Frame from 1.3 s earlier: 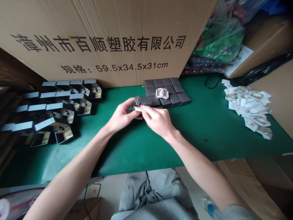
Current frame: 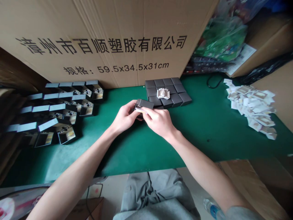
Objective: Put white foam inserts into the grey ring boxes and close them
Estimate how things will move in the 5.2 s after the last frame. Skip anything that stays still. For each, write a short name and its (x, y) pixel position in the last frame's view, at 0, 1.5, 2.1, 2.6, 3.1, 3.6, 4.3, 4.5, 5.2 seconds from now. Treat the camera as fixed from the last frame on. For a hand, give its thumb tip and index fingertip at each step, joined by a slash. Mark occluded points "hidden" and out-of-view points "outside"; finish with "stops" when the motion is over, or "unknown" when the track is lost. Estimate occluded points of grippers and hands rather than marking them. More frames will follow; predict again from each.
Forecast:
left hand: (146, 110)/(145, 108) (140, 110)/(143, 106) (140, 110)/(142, 108) (140, 111)/(143, 107) (140, 112)/(142, 111) (144, 113)/(144, 107) (141, 111)/(142, 109) stops
right hand: (145, 111)/(141, 109) (140, 113)/(135, 106) (140, 113)/(136, 106) (139, 114)/(136, 103) (141, 112)/(137, 104) (142, 112)/(137, 105) (140, 112)/(136, 104) (141, 112)/(136, 104) (146, 112)/(136, 103)

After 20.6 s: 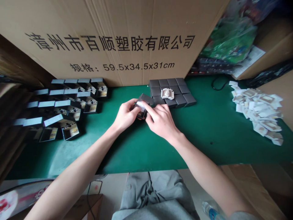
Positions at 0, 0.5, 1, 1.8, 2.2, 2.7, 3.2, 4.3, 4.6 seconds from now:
right hand: (149, 114)/(140, 101) (149, 114)/(140, 101) (149, 113)/(140, 101) (165, 98)/(163, 93) (164, 98)/(163, 96) (168, 96)/(167, 99) (171, 96)/(170, 85) (171, 98)/(168, 90) (170, 98)/(165, 89)

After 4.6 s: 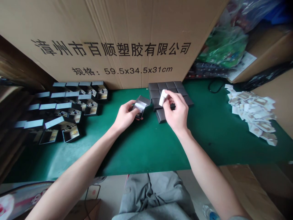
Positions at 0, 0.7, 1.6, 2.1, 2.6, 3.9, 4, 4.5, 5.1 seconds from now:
right hand: (169, 100)/(164, 92) (166, 100)/(163, 95) (165, 100)/(165, 97) (167, 100)/(166, 89) (164, 101)/(160, 93) (167, 103)/(168, 94) (166, 102)/(168, 94) (162, 103)/(165, 90) (161, 104)/(163, 91)

